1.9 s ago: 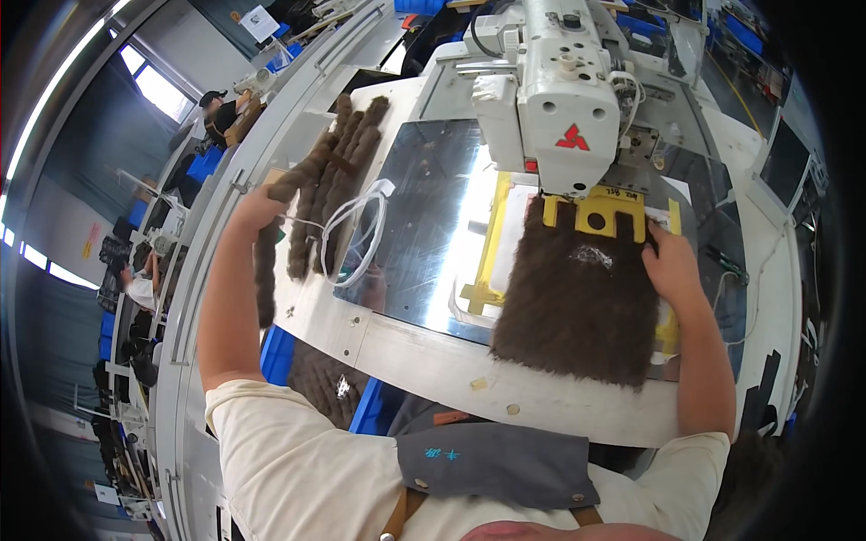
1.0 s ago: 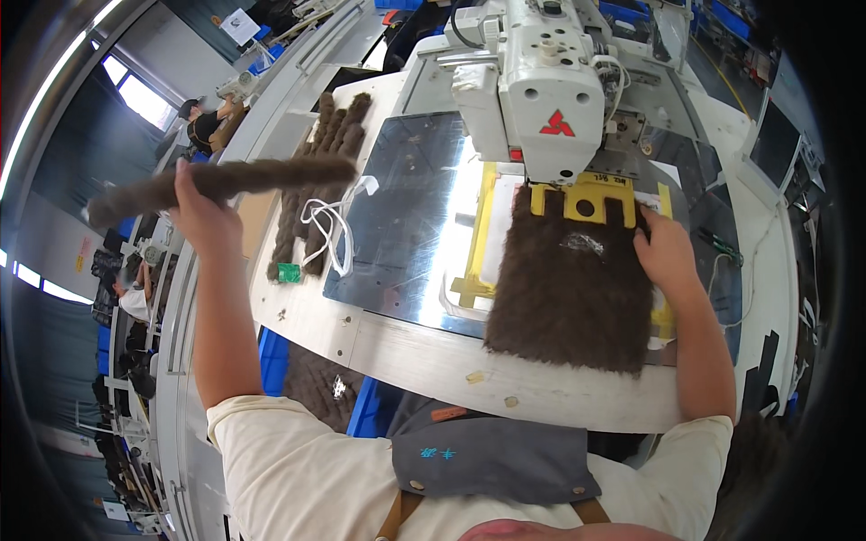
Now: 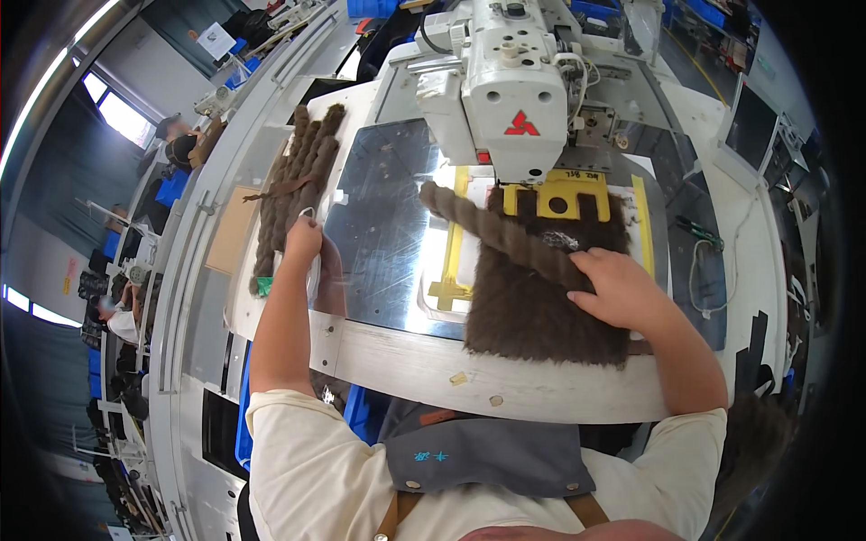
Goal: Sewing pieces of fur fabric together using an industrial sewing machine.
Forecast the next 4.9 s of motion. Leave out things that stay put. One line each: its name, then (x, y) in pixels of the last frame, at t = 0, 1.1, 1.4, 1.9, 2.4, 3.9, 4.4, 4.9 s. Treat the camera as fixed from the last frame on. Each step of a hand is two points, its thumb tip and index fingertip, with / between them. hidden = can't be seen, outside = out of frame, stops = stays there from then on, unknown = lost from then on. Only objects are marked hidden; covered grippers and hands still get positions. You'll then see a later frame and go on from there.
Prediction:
twisted brown fur strap: (511, 239) (577, 279) (578, 271) (562, 260) (568, 271) (567, 256) (553, 226) (549, 233)
white cord with green tag: (306, 237) (737, 473) (650, 533) outside outside hidden hidden hidden
left hand: (320, 224)/(312, 222) (573, 296)/(590, 264) (582, 300)/(600, 255) (577, 281)/(593, 234) (583, 287)/(598, 242) (477, 238)/(491, 216) (489, 233)/(496, 200) (495, 224)/(489, 238)
right hand: (576, 296)/(579, 265) (749, 451)/(741, 453) outside outside outside (606, 480)/(611, 474) (624, 255)/(616, 231) (549, 249)/(545, 229)

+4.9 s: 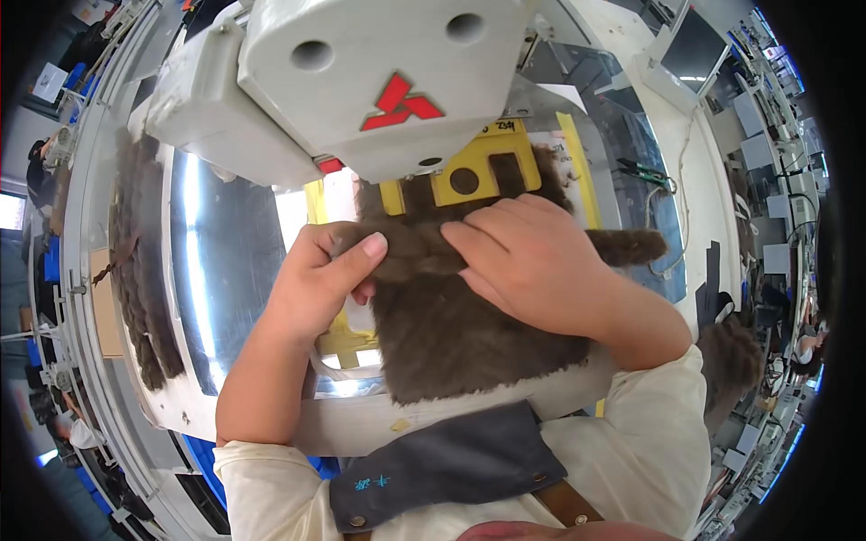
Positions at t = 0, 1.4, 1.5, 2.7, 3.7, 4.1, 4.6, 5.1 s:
twisted brown fur strap: (467, 243) (485, 267) (489, 257) (471, 328) (466, 314) (460, 315) (453, 313) (461, 312)
left hand: (384, 249)/(380, 262) (431, 312)/(438, 290) (429, 307)/(440, 282) (431, 338)/(416, 319) (413, 295)/(407, 283) (413, 294)/(407, 278) (401, 268)/(413, 268) (399, 248)/(397, 244)
right hand: (472, 266)/(462, 243) (430, 307)/(436, 283) (429, 293)/(439, 273) (449, 296)/(454, 282) (433, 287)/(436, 268) (424, 278)/(423, 264) (415, 280)/(424, 257) (411, 265)/(419, 251)

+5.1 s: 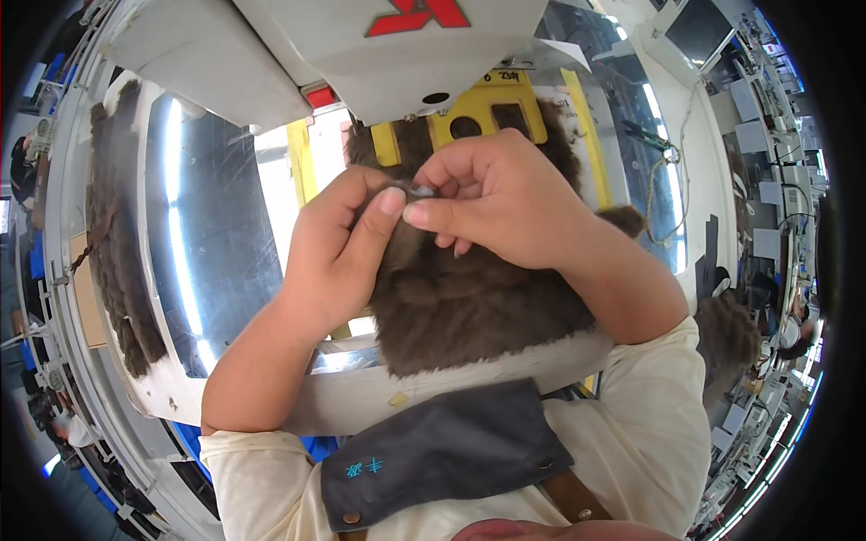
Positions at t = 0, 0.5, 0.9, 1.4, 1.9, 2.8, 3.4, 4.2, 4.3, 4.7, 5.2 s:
twisted brown fur strap: (467, 270) (478, 251) (487, 252) (463, 251) (476, 230) (478, 227) (477, 230) (487, 242) (490, 243) (478, 233) (471, 216)
left hand: (396, 198)/(393, 195) (383, 215)/(412, 156) (387, 192)/(412, 156) (377, 177)/(393, 154) (389, 180)/(400, 157) (395, 177)/(396, 168) (388, 185)/(399, 153) (417, 244)/(429, 162) (416, 247)/(428, 164) (417, 248)/(422, 155) (413, 229)/(412, 139)
right hand: (411, 217)/(418, 202) (426, 132)/(422, 110) (419, 129)/(432, 110) (416, 103)/(428, 96) (468, 178)/(432, 145) (462, 167)/(457, 157) (457, 163)/(449, 153) (457, 145)/(438, 142) (458, 144)/(438, 142) (456, 142)/(432, 136) (446, 118)/(424, 114)

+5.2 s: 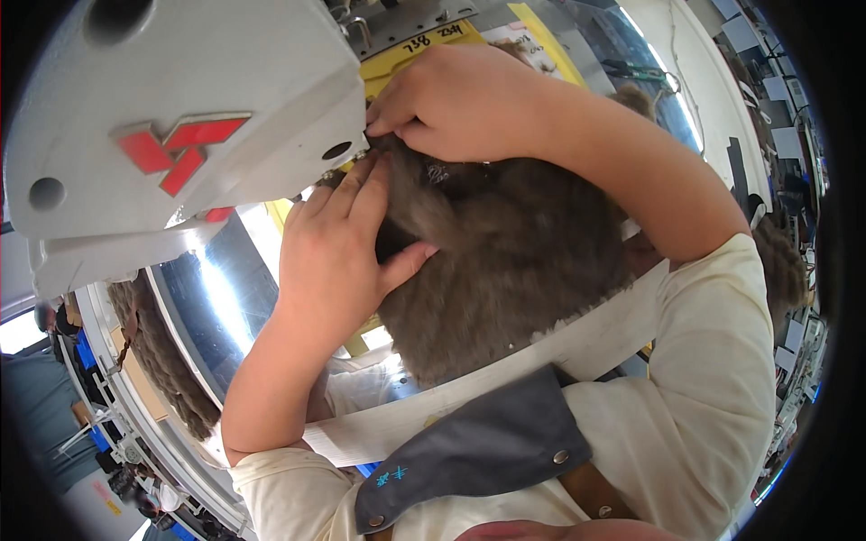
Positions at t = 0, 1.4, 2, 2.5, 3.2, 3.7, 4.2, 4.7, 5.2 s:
twisted brown fur strap: (471, 220) (431, 236) (448, 260) (466, 266) (467, 253) (487, 234) (452, 368) (405, 395) (449, 404)
left hand: (415, 249)/(381, 159) (373, 247)/(331, 156) (366, 263)/(339, 166) (379, 275)/(364, 177) (378, 266)/(357, 177) (384, 265)/(349, 181) (451, 359)/(464, 337) (424, 411)/(429, 393) (567, 463)/(552, 471)
right hand: (411, 123)/(389, 125) (421, 175)/(393, 172) (434, 197)/(429, 197) (455, 200)/(459, 196) (425, 217)/(420, 204) (609, 222)/(605, 194) (602, 438)/(582, 380) (427, 373)/(466, 378) (432, 390)/(468, 394)

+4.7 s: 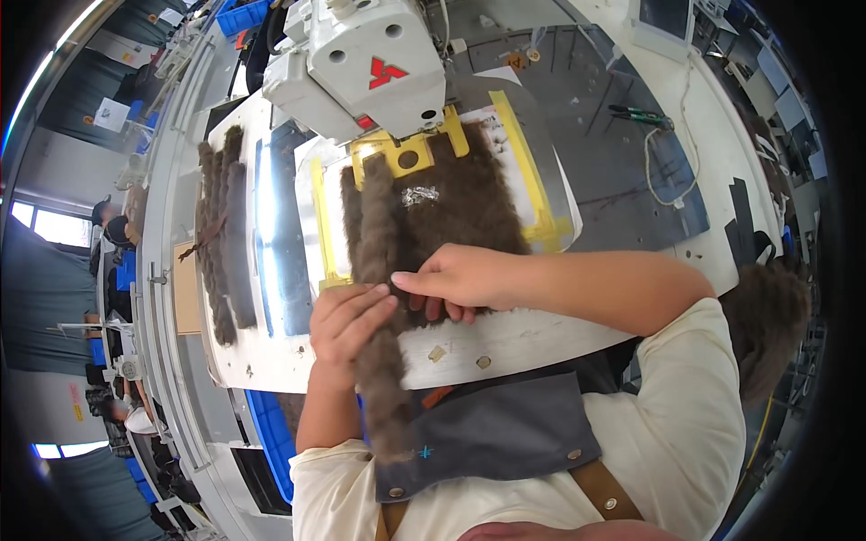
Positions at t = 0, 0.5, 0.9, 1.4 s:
twisted brown fur strap: (376, 298) (399, 304) (417, 298) (437, 226)
left hand: (387, 321)/(390, 294) (486, 412)/(463, 401) (501, 431)/(498, 395) (459, 249)/(437, 241)
right hand: (394, 282)/(429, 316) (396, 300)/(423, 320) (438, 358)/(469, 371) (507, 244)/(529, 227)

